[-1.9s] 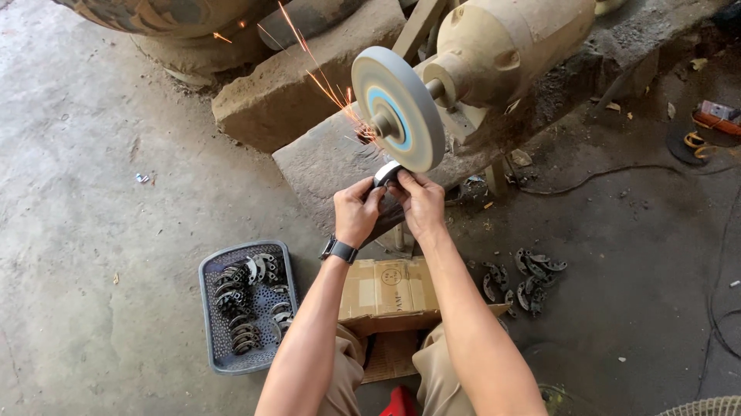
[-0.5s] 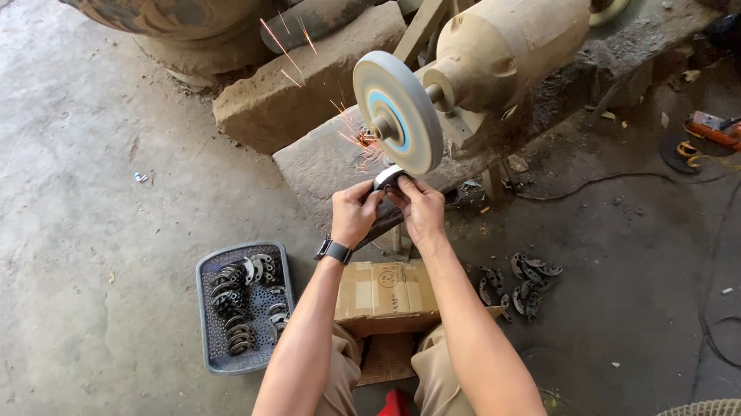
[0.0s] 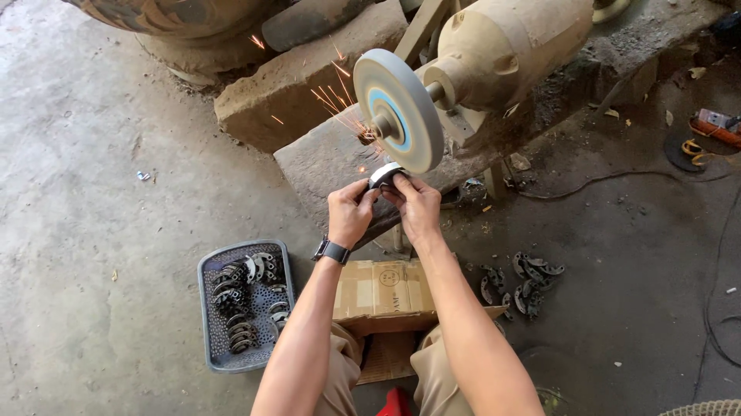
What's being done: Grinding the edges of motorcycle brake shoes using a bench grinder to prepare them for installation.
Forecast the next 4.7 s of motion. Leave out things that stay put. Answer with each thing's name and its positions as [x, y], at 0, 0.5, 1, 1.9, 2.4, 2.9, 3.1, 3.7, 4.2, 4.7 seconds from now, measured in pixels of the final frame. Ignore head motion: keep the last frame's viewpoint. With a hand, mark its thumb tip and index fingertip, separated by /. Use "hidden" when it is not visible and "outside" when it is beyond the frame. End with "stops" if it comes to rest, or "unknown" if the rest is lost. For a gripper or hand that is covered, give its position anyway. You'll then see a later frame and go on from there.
left hand: [376, 190]/[373, 183] [375, 188]/[373, 182] [361, 194]/[359, 185] [371, 187]/[369, 180] [362, 190]/[362, 183] [373, 190]/[371, 182] [373, 189]/[372, 181] [364, 193]/[364, 184] [371, 190]/[370, 181] [367, 195]/[365, 185]

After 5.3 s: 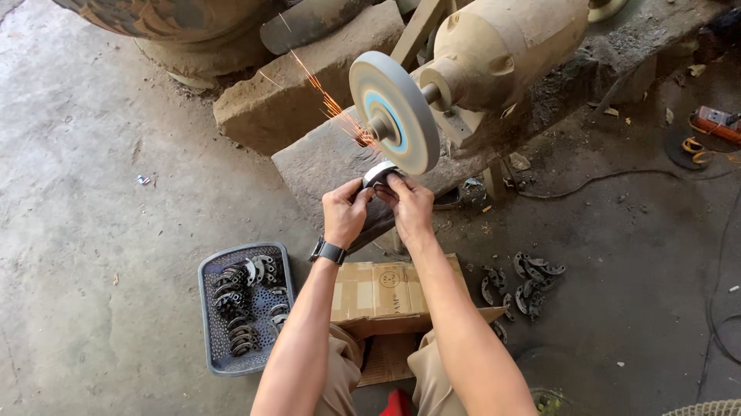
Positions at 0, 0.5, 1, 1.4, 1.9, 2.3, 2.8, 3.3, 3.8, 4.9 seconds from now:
curved brake shoe with shiny rim: [380, 174] [379, 176] [398, 183] [400, 184] [390, 183] [384, 180] [404, 179] stops
left hand: [371, 190]/[368, 179] [366, 191]/[366, 181] [397, 195]/[398, 200] [397, 192]/[395, 197] [385, 194]/[385, 189] [371, 197]/[373, 188] [403, 196]/[406, 198] [383, 197]/[384, 196] [400, 195]/[397, 196] [397, 188]/[398, 184]
right hand: [393, 176]/[388, 172] [392, 179]/[385, 174] [415, 172]/[410, 171] [415, 173]/[413, 170] [408, 176]/[404, 173] [398, 182]/[393, 178] [417, 173]/[411, 170] [409, 181]/[403, 177] [420, 176]/[414, 171] [419, 168]/[415, 161]

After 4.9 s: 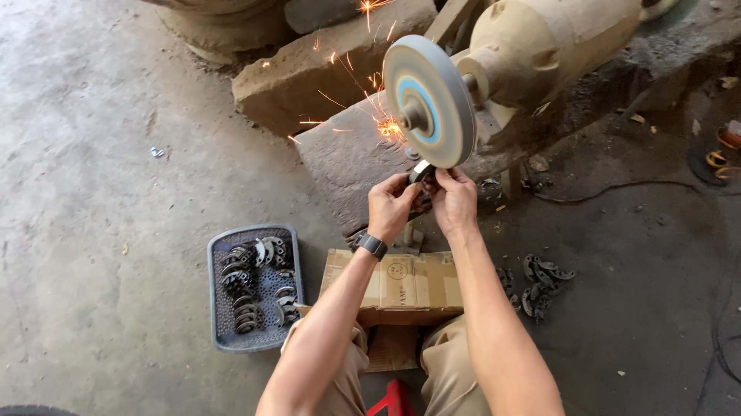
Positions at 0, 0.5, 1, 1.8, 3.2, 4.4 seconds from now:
curved brake shoe with shiny rim: [420, 173] [436, 173] [412, 172] [432, 173] [418, 167] [298, 240]
left hand: [418, 183]/[419, 179] [435, 179]/[432, 182] [401, 188]/[402, 182] [420, 173]/[421, 181] [410, 173]/[411, 158] [303, 274]/[303, 251]
right hand: [442, 165]/[438, 157] [462, 165]/[456, 159] [427, 169]/[422, 164] [447, 173]/[441, 169] [442, 171]/[436, 166] [303, 228]/[297, 231]

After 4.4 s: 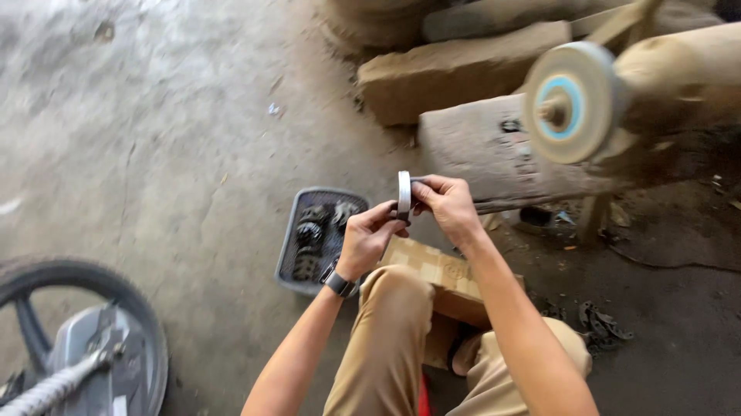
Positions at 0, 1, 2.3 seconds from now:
curved brake shoe with shiny rim: [404, 194] [341, 212] hidden
left hand: [399, 224]/[404, 205] [341, 233]/[341, 219] [500, 193]/[493, 188]
right hand: [414, 185]/[405, 186] [377, 197]/[373, 193] [520, 192]/[510, 189]

